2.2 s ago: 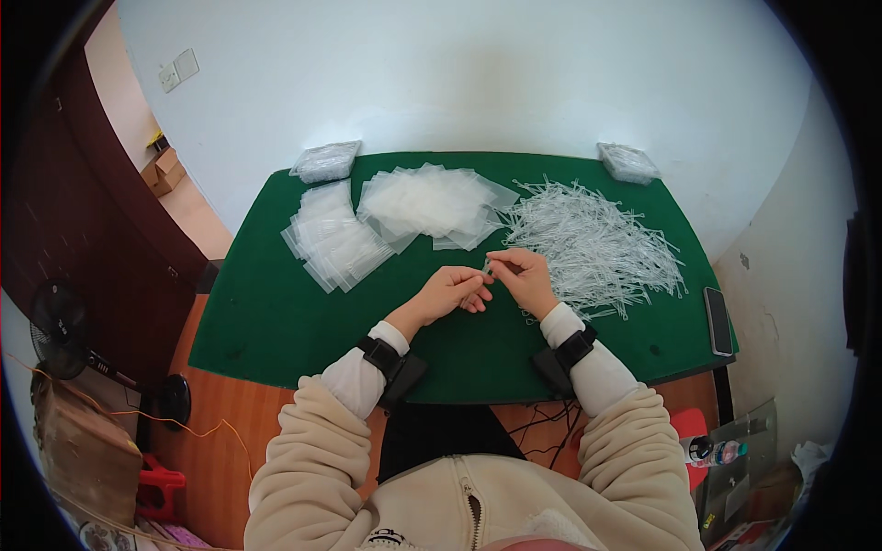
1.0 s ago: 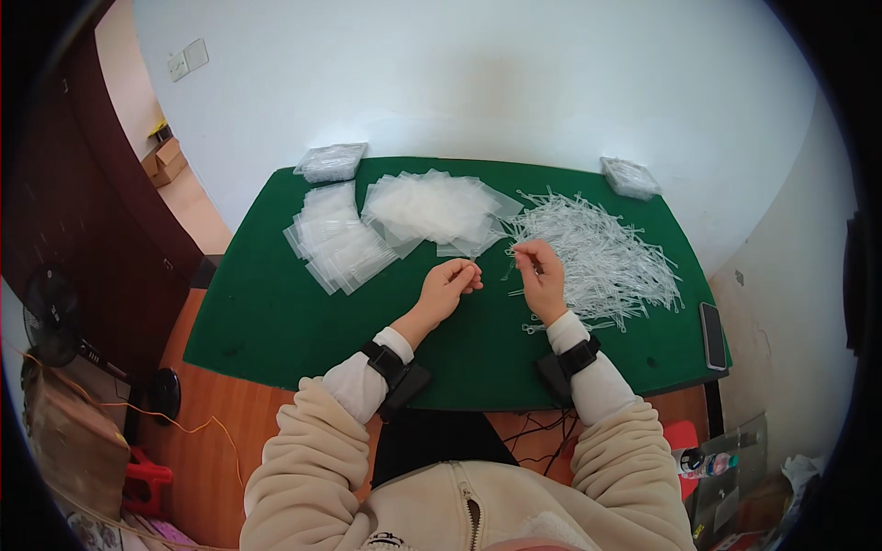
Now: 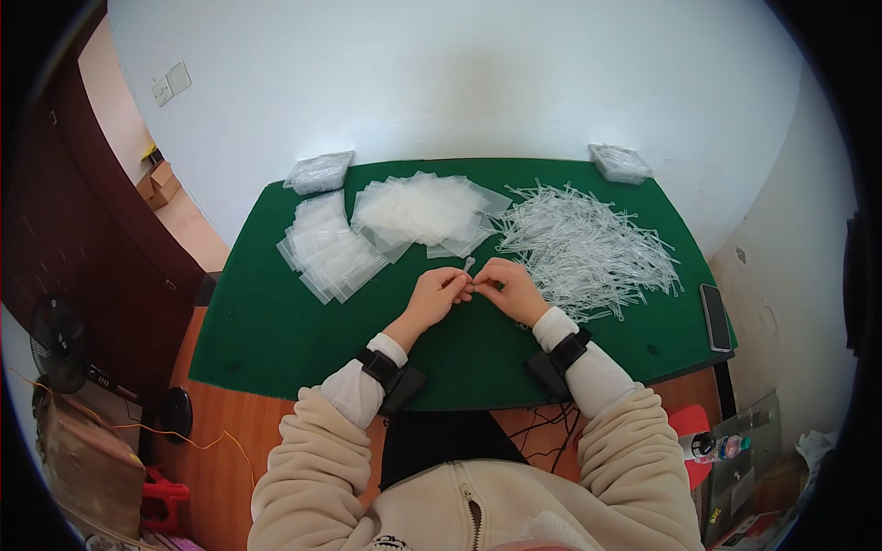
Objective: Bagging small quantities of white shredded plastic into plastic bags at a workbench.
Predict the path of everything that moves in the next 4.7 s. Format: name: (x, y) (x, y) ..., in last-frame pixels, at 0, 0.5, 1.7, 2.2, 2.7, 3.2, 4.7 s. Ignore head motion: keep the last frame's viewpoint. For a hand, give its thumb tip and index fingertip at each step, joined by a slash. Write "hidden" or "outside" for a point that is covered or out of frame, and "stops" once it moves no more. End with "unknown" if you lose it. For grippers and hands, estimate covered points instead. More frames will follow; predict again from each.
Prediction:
bundle of clear plastic ties: (464, 271) (480, 281) (476, 262) (457, 259) (465, 269) (477, 280) (478, 265)
clear plastic tie: hidden hidden hidden (497, 264) (470, 286) hidden hidden
left hand: (464, 276)/(470, 280) (479, 291)/(488, 292) (474, 276)/(478, 272) (458, 266)/(462, 259) (460, 272)/(467, 272) (475, 289)/(484, 289) (471, 276)/(482, 278)
right hand: (480, 287)/(479, 281) (489, 270)/(486, 259) (526, 266)/(524, 266) (496, 263)/(498, 263) (480, 288)/(480, 284) (485, 274)/(488, 265) (494, 261)/(491, 254)

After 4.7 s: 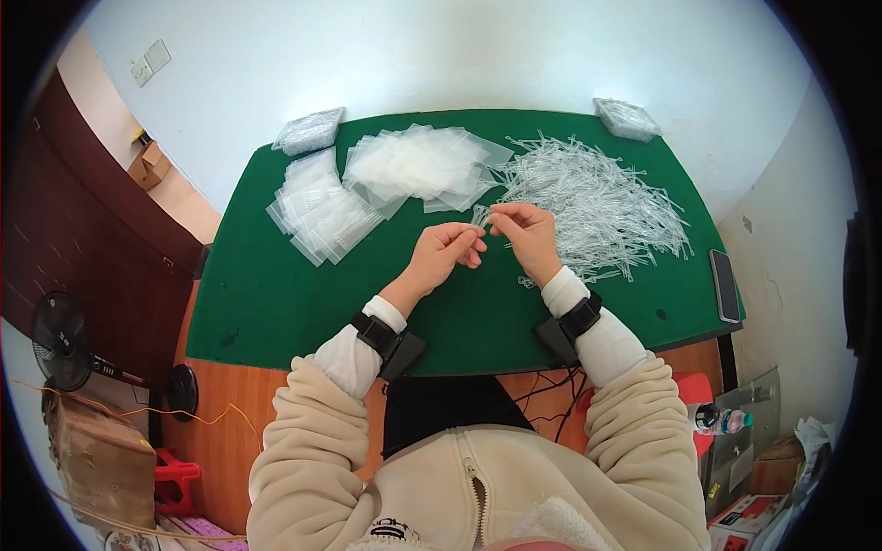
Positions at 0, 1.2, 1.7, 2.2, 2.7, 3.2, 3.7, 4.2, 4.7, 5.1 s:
bundle of clear plastic ties: (478, 220) (464, 224) (465, 222) (482, 237) (480, 237) (475, 228) (473, 227) (470, 224) (468, 221) (439, 208)
clear plastic tie: hidden (522, 238) (472, 258) hidden hidden hidden hidden hidden hidden hidden
clear plastic tie: hidden hidden hidden hidden hidden hidden hidden hidden (512, 207) (498, 227)
left hand: (471, 233)/(483, 235) (469, 235)/(474, 236) (462, 227)/(468, 230) (480, 248)/(491, 251) (477, 252)/(483, 251) (476, 244)/(482, 243) (474, 242)/(479, 242) (471, 241)/(477, 240) (469, 237)/(474, 235) (443, 213)/(451, 211)
right hand: (495, 217)/(492, 209) (543, 232)/(539, 232) (494, 241)/(491, 239) (495, 230)/(495, 220) (511, 218)/(515, 205) (529, 222)/(539, 215) (527, 221)/(531, 219) (529, 212)/(532, 212) (527, 198)/(523, 201) (502, 219)/(496, 217)

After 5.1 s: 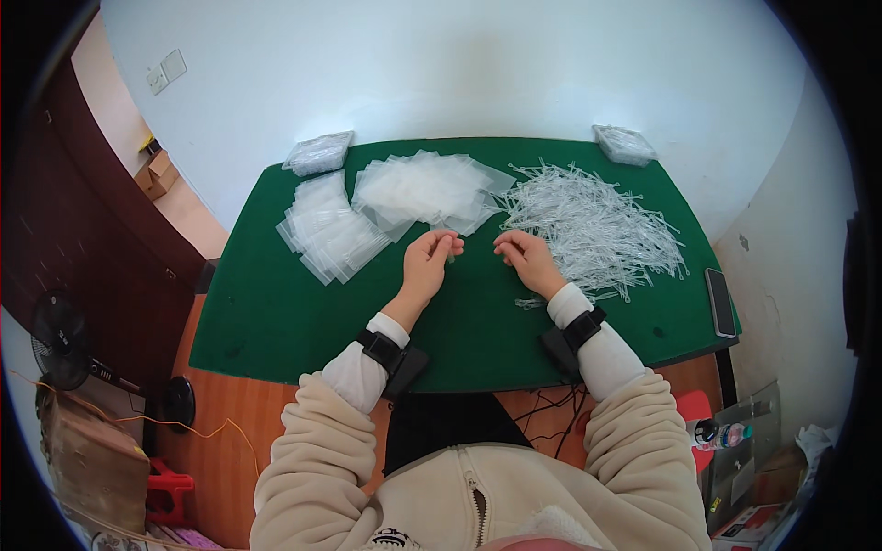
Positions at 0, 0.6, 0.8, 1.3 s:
bundle of clear plastic ties: (444, 231) (479, 257) (486, 257) (477, 263)
left hand: (448, 237)/(455, 235) (475, 269)/(481, 273) (479, 273)/(488, 273) (480, 275)/(489, 272)
right hand: (504, 243)/(498, 241) (494, 262)/(493, 251) (494, 254)/(493, 238) (487, 261)/(481, 247)

